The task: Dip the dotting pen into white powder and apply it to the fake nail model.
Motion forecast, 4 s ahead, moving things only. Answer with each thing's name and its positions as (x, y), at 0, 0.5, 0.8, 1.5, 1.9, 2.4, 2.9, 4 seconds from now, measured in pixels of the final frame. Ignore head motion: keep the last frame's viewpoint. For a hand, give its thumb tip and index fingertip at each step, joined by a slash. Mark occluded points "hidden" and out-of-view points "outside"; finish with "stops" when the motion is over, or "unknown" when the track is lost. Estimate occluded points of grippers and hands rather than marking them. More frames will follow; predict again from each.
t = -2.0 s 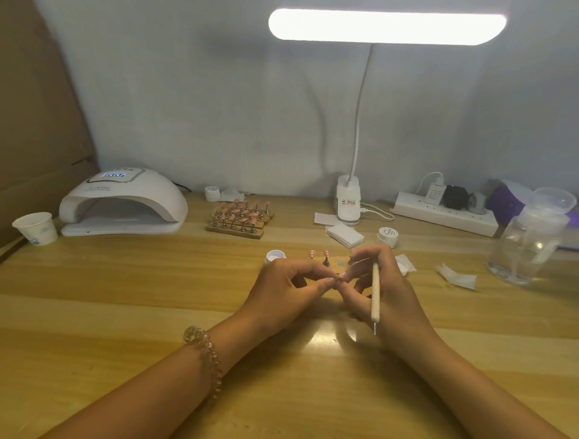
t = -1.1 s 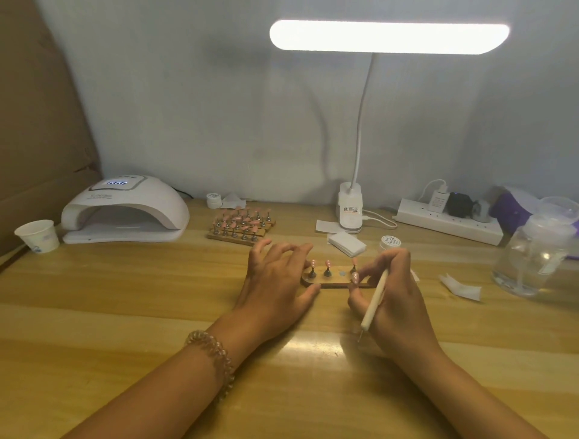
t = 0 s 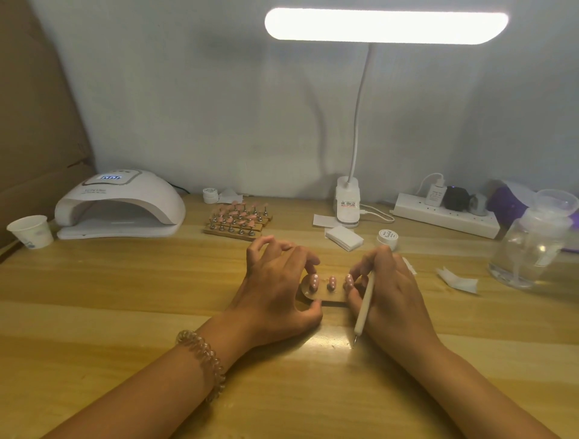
cream dotting pen: (365, 304) (366, 300) (367, 299) (357, 318) (391, 293) (370, 293) (363, 291) (412, 280)
small open jar of white powder: (273, 263) (273, 263) (273, 263) (273, 263) (290, 283) (313, 305) (313, 305) hidden
narrow wooden nail display base: (333, 291) (335, 288) (334, 282) (337, 278) stops
pink fake nail on metal stand: (348, 283) (346, 281) (344, 274) (345, 268) stops
pink fake nail on metal stand: hidden (362, 278) (359, 276) (343, 301) (341, 308) stops
left hand: (325, 302)/(319, 265) (325, 297)/(317, 263) (323, 286)/(316, 256) (283, 275)/(258, 241) (303, 291)/(287, 272) (326, 322)/(314, 293) (326, 322)/(315, 291) (315, 287)/(309, 268)
right hand: (347, 291)/(359, 272) (365, 293)/(370, 272) (360, 291)/(372, 269) (339, 308)/(356, 292) (365, 279)/(372, 272) (339, 279)/(351, 296) (333, 278)/(346, 295) (366, 264)/(374, 281)

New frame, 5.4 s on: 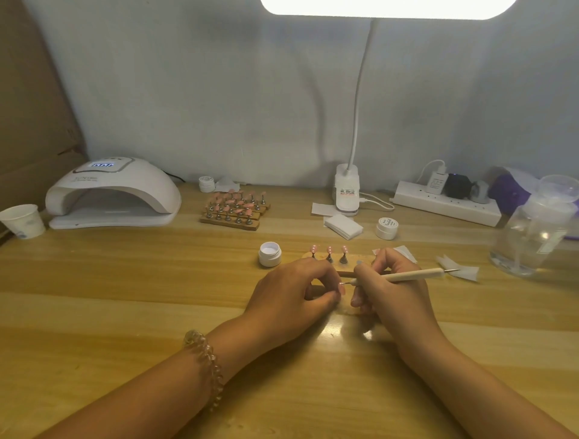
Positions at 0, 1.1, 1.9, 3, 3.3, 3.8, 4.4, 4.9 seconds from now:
cream dotting pen: (400, 277) (400, 276) (411, 273) (392, 270) (366, 279) (363, 281) (407, 270) (408, 273)
small open jar of white powder: (270, 254) (270, 254) (270, 254) (277, 262) (301, 285) (313, 290) (279, 258) (275, 257)
left hand: (338, 294)/(338, 293) (340, 295)/(338, 292) (337, 288)/(336, 288) (290, 271)/(271, 254) (311, 301)/(299, 274) (325, 306)/(313, 277) (295, 262)/(276, 243) (318, 278)/(307, 265)
right hand: (354, 272)/(370, 282) (356, 272)/(370, 282) (371, 254)/(377, 270) (360, 248)/(364, 264) (331, 265)/(347, 280) (329, 265)/(345, 282) (380, 238)/(376, 250) (364, 247)/(369, 262)

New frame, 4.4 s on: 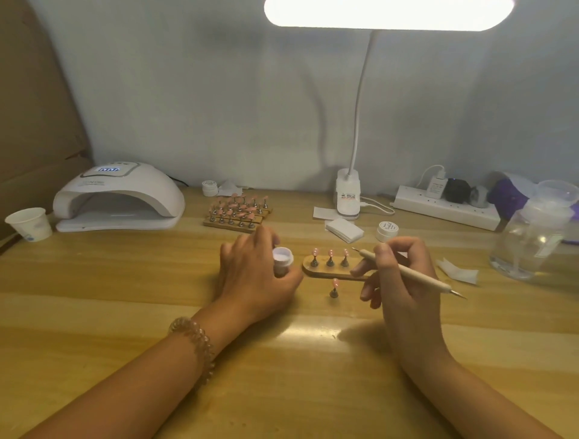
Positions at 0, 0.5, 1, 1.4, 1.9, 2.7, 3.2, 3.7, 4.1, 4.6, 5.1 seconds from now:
cream dotting pen: (407, 272) (408, 276) (402, 280) stops
left hand: (297, 265)/(278, 246) (319, 280)/(309, 268) (338, 291)/(335, 292) stops
right hand: (380, 242)/(376, 253) (365, 250)/(369, 264) (358, 269)/(373, 281) (356, 272)/(372, 283) (354, 275)/(371, 284) (354, 277)/(370, 285) (353, 275)/(368, 283) (354, 275)/(369, 285) (355, 275)/(370, 284) (353, 275)/(368, 285) (357, 272)/(372, 282)

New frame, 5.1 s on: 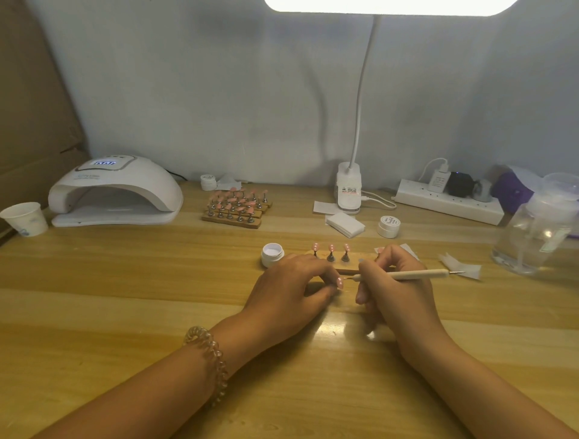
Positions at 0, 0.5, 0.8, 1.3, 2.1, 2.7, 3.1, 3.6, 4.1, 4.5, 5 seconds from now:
cream dotting pen: (403, 275) (409, 273) (406, 274) (408, 270) (366, 286) (367, 286) (394, 273) (394, 265) (405, 272) (399, 275) (394, 277)
small open jar of white powder: (272, 254) (272, 254) (272, 254) (273, 255) (310, 284) (310, 280) (275, 253) (281, 256) (283, 254) stops
pink fake nail on metal stand: (339, 284) (334, 280) (330, 277) (330, 278) stops
left hand: (336, 286)/(340, 287) (332, 282)/(333, 282) (332, 278)/(331, 277) (286, 265)/(271, 241) (326, 296)/(313, 273) (328, 290)/(312, 269) (290, 253)/(276, 239) (293, 260)/(281, 231) (328, 285)/(324, 266) (336, 282)/(331, 282) (330, 286)/(330, 285)
right hand: (359, 267)/(373, 278) (363, 256)/(375, 271) (363, 248)/(373, 270) (369, 240)/(361, 259) (331, 266)/(350, 283) (332, 266)/(349, 282) (365, 241)/(354, 256) (354, 245)/(349, 259) (359, 254)/(371, 269) (355, 269)/(369, 276) (350, 272)/(366, 281)

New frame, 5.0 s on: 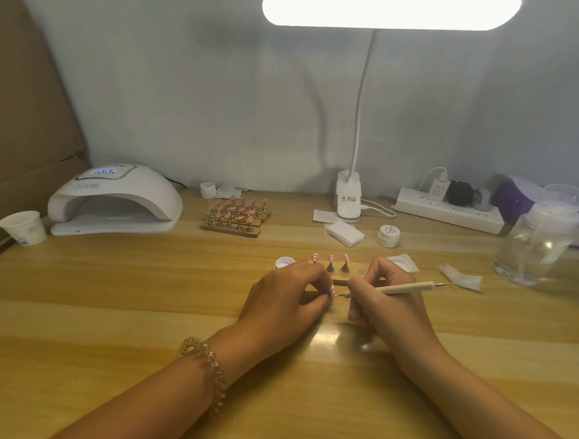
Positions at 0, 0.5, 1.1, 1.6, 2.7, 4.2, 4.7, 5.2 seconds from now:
cream dotting pen: (394, 290) (393, 290) (391, 290) (394, 289) (375, 296) (396, 278) (384, 288) (389, 284)
pink fake nail on metal stand: (333, 291) (333, 291) (333, 292) (332, 292) (337, 277) (378, 264) (369, 275) (365, 273)
left hand: (330, 297)/(330, 296) (330, 297)/(331, 296) (330, 298)/(330, 296) (331, 296)/(329, 294) (333, 281)/(340, 271) (321, 287)/(323, 262) (317, 289)/(319, 266) (316, 285)/(315, 259)
right hand: (350, 284)/(366, 292) (348, 284)/(364, 291) (347, 283)/(361, 290) (351, 284)/(365, 292) (335, 282)/(356, 260) (371, 272)/(392, 254) (364, 282)/(376, 264) (373, 284)/(389, 263)

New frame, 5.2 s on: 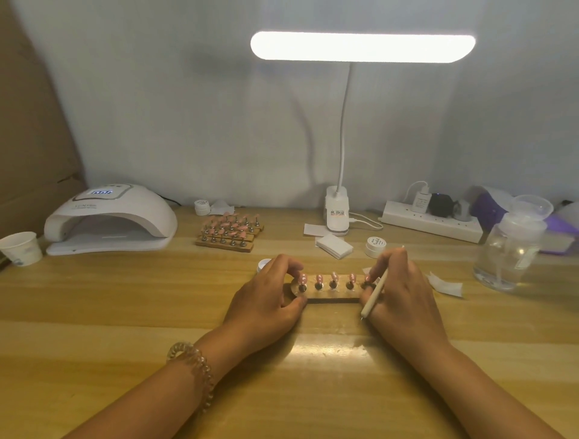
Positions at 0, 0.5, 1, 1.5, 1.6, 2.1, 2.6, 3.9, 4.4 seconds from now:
cream dotting pen: (375, 292) (365, 300) (337, 320) (401, 282) (403, 281) (356, 294) (362, 292) (389, 295) (387, 296)
small open jar of white powder: (264, 265) (264, 265) (274, 275) (281, 283) (299, 303) (304, 315) (305, 314) (276, 281) (276, 281)
pink fake nail on metal stand: (367, 281) (360, 281) (344, 297) (326, 313) (326, 313) (326, 313) (326, 313) (328, 308) (330, 308)
left hand: (307, 296)/(305, 271) (309, 287)/(303, 265) (302, 285)/(300, 255) (298, 290)/(284, 275) (316, 313)/(302, 292) (318, 330)/(306, 302) (318, 328)/(305, 301) (331, 313)/(326, 310) (327, 315)/(326, 310)
right hand: (361, 293)/(374, 272) (362, 296)/(366, 273) (325, 323)/(332, 299) (376, 251)/(353, 262) (377, 258)/(363, 268) (322, 286)/(333, 300) (325, 283)/(334, 298) (344, 286)/(359, 298) (344, 292)/(358, 299)

